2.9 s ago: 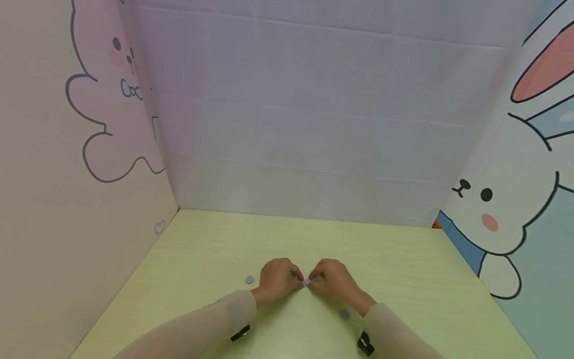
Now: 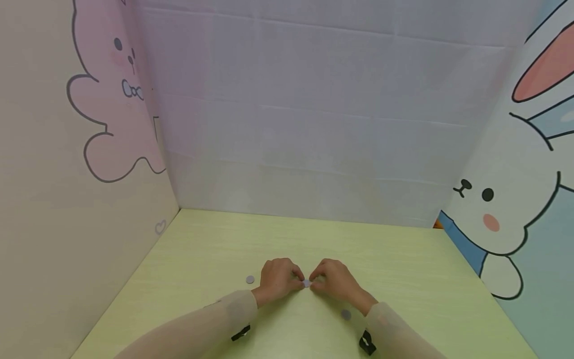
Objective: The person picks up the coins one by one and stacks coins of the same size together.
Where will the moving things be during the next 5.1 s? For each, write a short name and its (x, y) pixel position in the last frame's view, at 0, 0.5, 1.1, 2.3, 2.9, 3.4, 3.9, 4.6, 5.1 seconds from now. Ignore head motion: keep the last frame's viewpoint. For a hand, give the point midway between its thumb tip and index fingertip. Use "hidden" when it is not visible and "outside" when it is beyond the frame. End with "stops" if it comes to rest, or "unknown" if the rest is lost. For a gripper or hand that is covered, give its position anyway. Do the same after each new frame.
round silver coin: (346, 314) (346, 314) (346, 314) (341, 301) (337, 288) (331, 283) stops
left hand: (303, 282) (303, 283) (304, 283) (303, 284) (303, 283) (303, 284) (304, 283) (310, 283) (326, 286)
right hand: (310, 283) (331, 284) (341, 306) (341, 301) (337, 289) (330, 284) stops

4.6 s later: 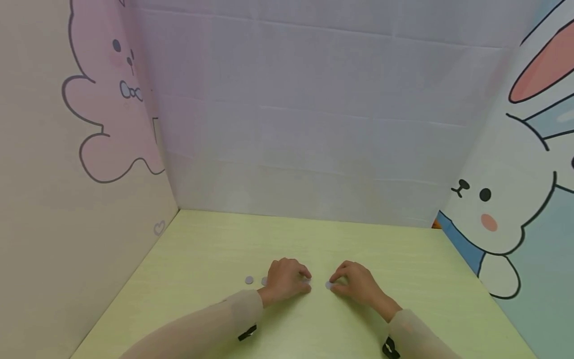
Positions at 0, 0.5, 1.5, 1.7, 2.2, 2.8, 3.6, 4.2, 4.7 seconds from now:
round silver coin: hidden hidden hidden hidden hidden (367, 298) (366, 298) (356, 294) (340, 287)
left hand: (309, 284) (324, 287) stops
right hand: (329, 286) (329, 286) (330, 285) (336, 283) (358, 291) (366, 301) (364, 300) (353, 294) (339, 288)

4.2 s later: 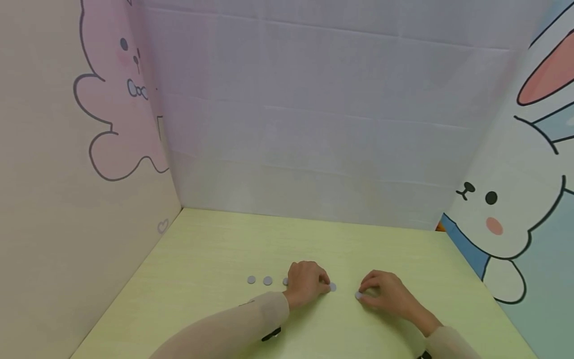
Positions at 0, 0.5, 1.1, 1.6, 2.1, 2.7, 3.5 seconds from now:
round silver coin: (359, 295) (344, 288) (333, 285) stops
right hand: (357, 296) (342, 289) (333, 286) stops

